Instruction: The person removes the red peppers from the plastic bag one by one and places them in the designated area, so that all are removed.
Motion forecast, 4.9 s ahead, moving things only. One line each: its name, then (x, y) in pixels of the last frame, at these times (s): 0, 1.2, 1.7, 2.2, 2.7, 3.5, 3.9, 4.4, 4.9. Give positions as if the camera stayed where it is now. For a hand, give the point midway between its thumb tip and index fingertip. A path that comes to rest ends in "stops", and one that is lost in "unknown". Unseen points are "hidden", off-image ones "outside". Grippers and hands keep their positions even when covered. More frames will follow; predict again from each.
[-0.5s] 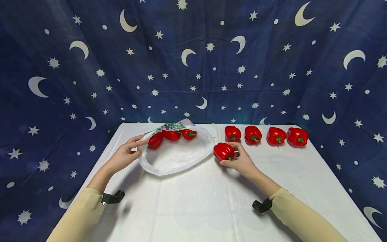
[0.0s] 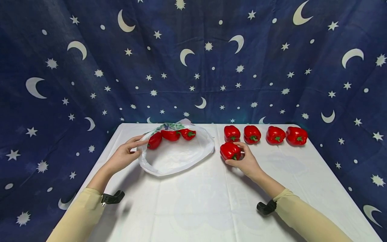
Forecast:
left hand: (143, 147) (144, 148) (145, 147) (144, 146) (145, 145) (145, 142) (144, 137) stops
right hand: (232, 152) (236, 154) (240, 155) (225, 154) (198, 149) (170, 142) (164, 140) (158, 139) (151, 140)

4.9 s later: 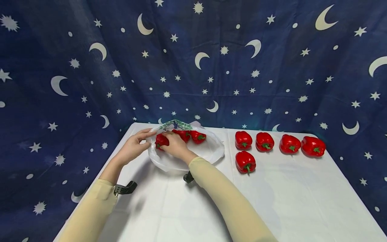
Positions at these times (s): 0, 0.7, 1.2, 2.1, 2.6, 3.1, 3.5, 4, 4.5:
red bell pepper: (163, 141) (164, 147) (165, 149) (174, 154) (173, 154) (173, 154) (173, 154) (175, 153) (182, 155)
right hand: (162, 140) (165, 145) (162, 146) (175, 154) (177, 153) (177, 153) (177, 153) (178, 153) (186, 154)

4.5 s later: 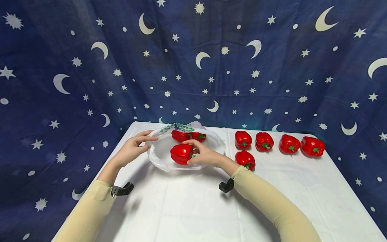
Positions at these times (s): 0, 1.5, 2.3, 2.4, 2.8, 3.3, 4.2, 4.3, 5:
red bell pepper: (182, 154) (238, 146) (267, 154) (269, 156) (273, 161) (274, 162) (273, 162) (272, 162) (270, 162)
right hand: (186, 153) (244, 147) (274, 155) (276, 157) (280, 163) (280, 163) (278, 163) (277, 163) (288, 154)

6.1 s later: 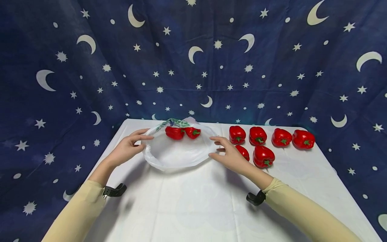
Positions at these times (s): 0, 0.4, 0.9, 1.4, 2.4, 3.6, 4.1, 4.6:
red bell pepper: (175, 133) (175, 133) (175, 133) (175, 132) (173, 132) (171, 144) (173, 144) (182, 147)
left hand: (150, 142) (150, 141) (151, 137) (152, 135) (151, 137) stops
right hand: (211, 147) (195, 144) (185, 140) (178, 135) (175, 134) (172, 145) (174, 144) (184, 146)

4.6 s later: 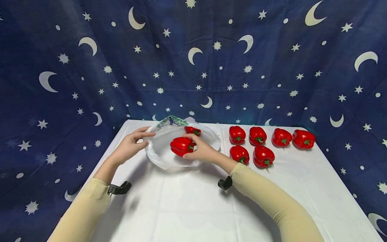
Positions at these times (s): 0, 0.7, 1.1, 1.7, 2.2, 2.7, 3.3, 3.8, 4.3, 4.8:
red bell pepper: (182, 147) (240, 138) (278, 139) (290, 154) (290, 157) stops
right hand: (184, 146) (245, 139) (283, 140) (296, 154) (296, 156) (299, 154) (227, 146) (196, 137) (193, 129) (192, 130)

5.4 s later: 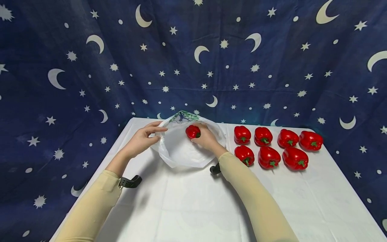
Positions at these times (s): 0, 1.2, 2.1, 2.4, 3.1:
red bell pepper: (193, 132) (197, 139) (271, 139) (305, 143) (325, 161)
right hand: (193, 132) (197, 139) (276, 139) (310, 142) (332, 157)

